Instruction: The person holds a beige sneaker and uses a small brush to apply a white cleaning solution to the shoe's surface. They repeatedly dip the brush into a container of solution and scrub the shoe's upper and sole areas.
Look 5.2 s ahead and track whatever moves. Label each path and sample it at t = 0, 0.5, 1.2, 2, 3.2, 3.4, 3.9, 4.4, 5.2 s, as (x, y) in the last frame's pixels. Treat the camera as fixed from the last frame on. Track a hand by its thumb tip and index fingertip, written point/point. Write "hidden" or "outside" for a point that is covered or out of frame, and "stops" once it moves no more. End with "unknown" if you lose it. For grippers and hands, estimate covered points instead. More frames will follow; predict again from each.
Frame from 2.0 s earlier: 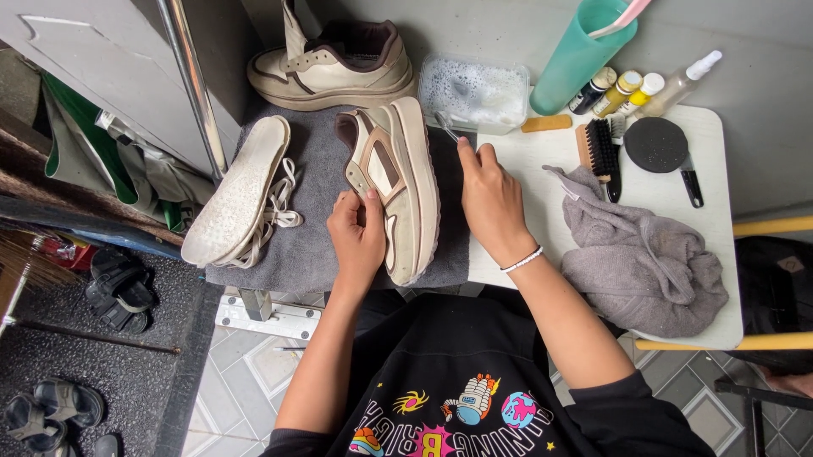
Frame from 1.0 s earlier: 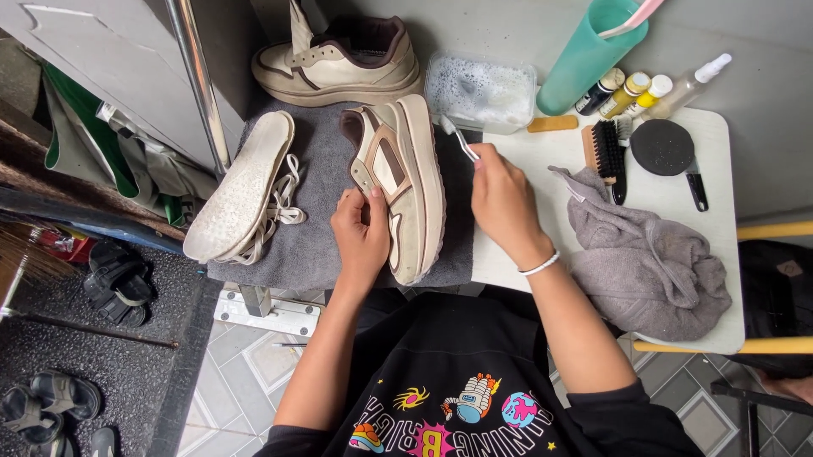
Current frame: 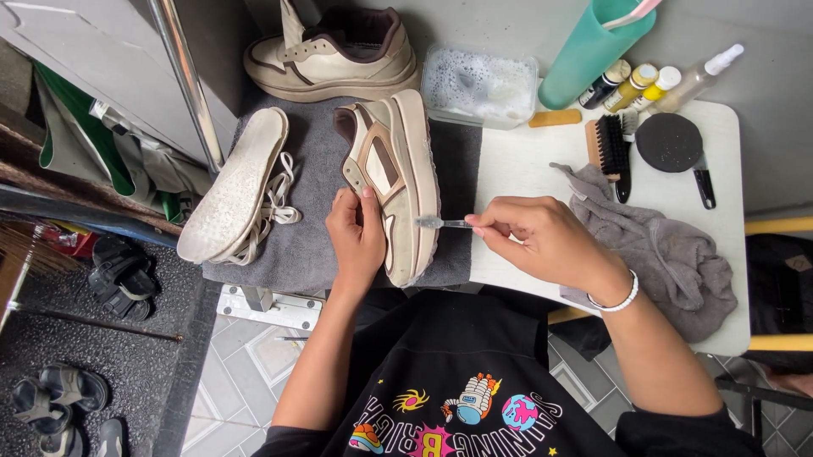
small toothbrush: (465, 223) (461, 238) (457, 253) (460, 244) (462, 237) (457, 255) (456, 253) (464, 242) (453, 272)
right hand: (486, 229)/(480, 234) (481, 239)/(481, 244) (484, 259)/(479, 261) (479, 252)/(471, 251) (482, 238)/(479, 244) (479, 255)/(479, 261) (477, 255)/(482, 267) (479, 245)/(485, 258) (472, 271)/(473, 287)

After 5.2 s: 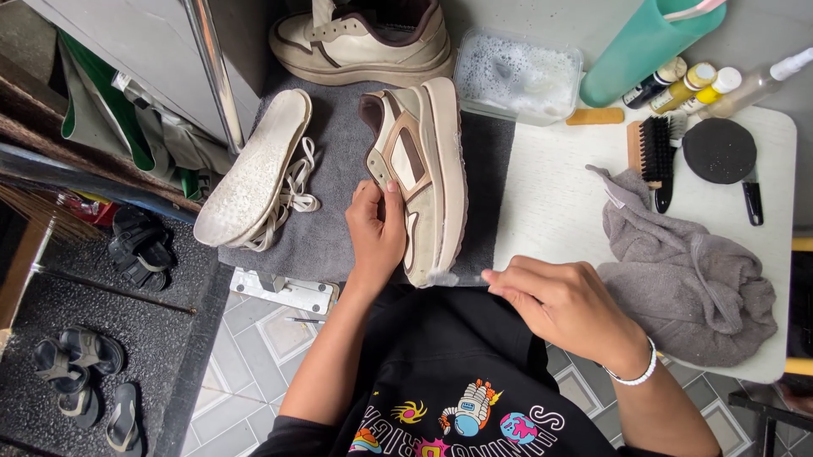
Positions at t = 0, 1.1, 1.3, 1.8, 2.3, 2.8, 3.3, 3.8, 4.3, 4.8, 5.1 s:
small toothbrush: (478, 279) (466, 293) (473, 280) (477, 278) (468, 289) (478, 276) (472, 280) (473, 283) (478, 276) stops
right hand: (498, 280)/(498, 297) (482, 290)/(482, 300) (489, 278)/(494, 293) (490, 278)/(499, 298) (483, 287)/(495, 305) (493, 277)/(499, 294) (487, 277)/(495, 293) (489, 283)/(495, 296) (491, 278)/(498, 289) (495, 282)/(497, 290) (499, 278)/(495, 285)

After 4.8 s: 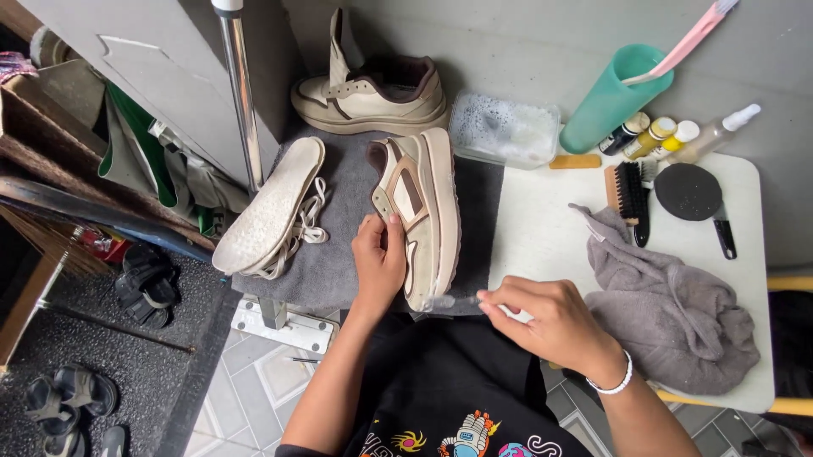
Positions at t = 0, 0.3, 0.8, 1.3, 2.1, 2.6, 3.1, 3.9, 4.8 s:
small toothbrush: (473, 301) (475, 299) (469, 307) (478, 278) (479, 287) (485, 275) stops
right hand: (487, 303)/(489, 310) (491, 300)/(487, 306) (487, 304)/(492, 314) (491, 283)/(498, 295) (496, 290)/(501, 300) (500, 281)/(505, 294) (498, 282)/(503, 287) stops

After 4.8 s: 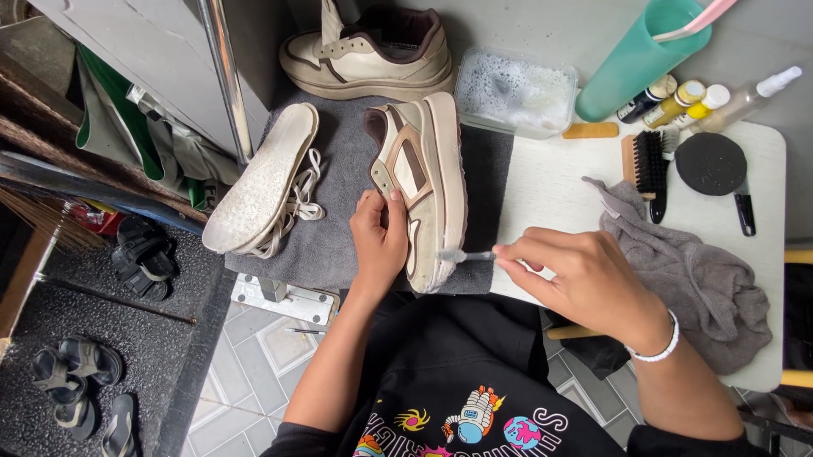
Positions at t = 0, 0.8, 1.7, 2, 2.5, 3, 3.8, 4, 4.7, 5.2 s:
small toothbrush: (489, 255) (473, 287) (488, 249) (491, 239) (492, 219) (488, 238) (562, 103) (559, 108) (564, 94) (518, 147)
right hand: (509, 259)/(510, 269) (486, 283)/(490, 294) (505, 249)/(510, 267) (506, 243)/(512, 257) (507, 231)/(514, 245) (501, 240)/(510, 255) (570, 114)/(571, 109) (574, 114)/(568, 115) (580, 105)/(578, 110) (543, 154)/(525, 150)

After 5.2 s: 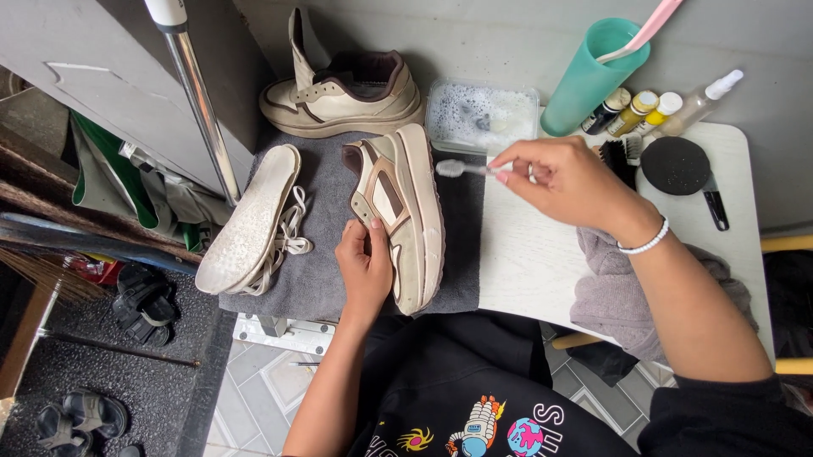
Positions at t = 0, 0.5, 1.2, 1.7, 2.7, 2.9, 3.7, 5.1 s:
small toothbrush: (484, 170) (463, 237) (458, 220) (458, 243) (471, 244) (463, 257) (455, 309) (457, 308)
right hand: (507, 175)/(491, 172) (484, 239)/(480, 241) (476, 220)/(485, 231) (481, 242)/(482, 251) (487, 250)/(488, 257) (479, 262)/(480, 267) (470, 312)/(468, 307) (474, 306)/(483, 320)

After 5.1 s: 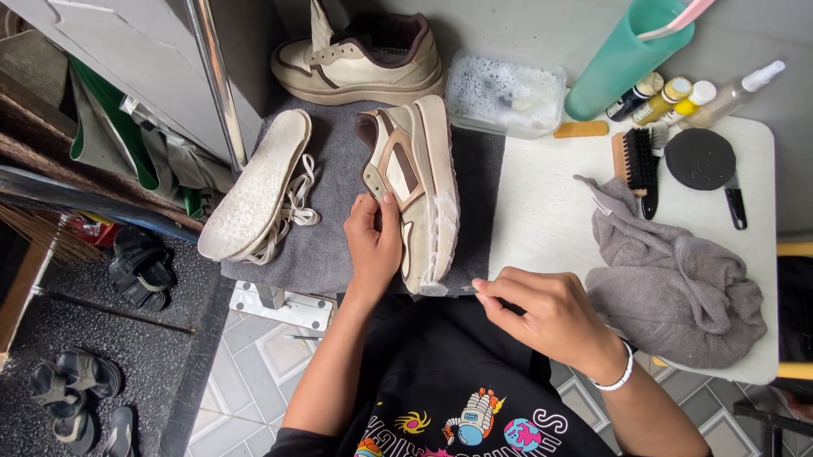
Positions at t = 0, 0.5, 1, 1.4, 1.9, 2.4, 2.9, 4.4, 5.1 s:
small toothbrush: (467, 291) (475, 272) (469, 295) (472, 291) (482, 252) (472, 274) (479, 249) (476, 232) (479, 207)
right hand: (485, 290)/(493, 305) (492, 279)/(491, 287) (489, 292)/(492, 305) (488, 287)/(495, 300) (495, 258)/(500, 269) (491, 276)/(495, 283) (497, 254)/(501, 266) (499, 234)/(498, 236) (504, 210)/(501, 213)

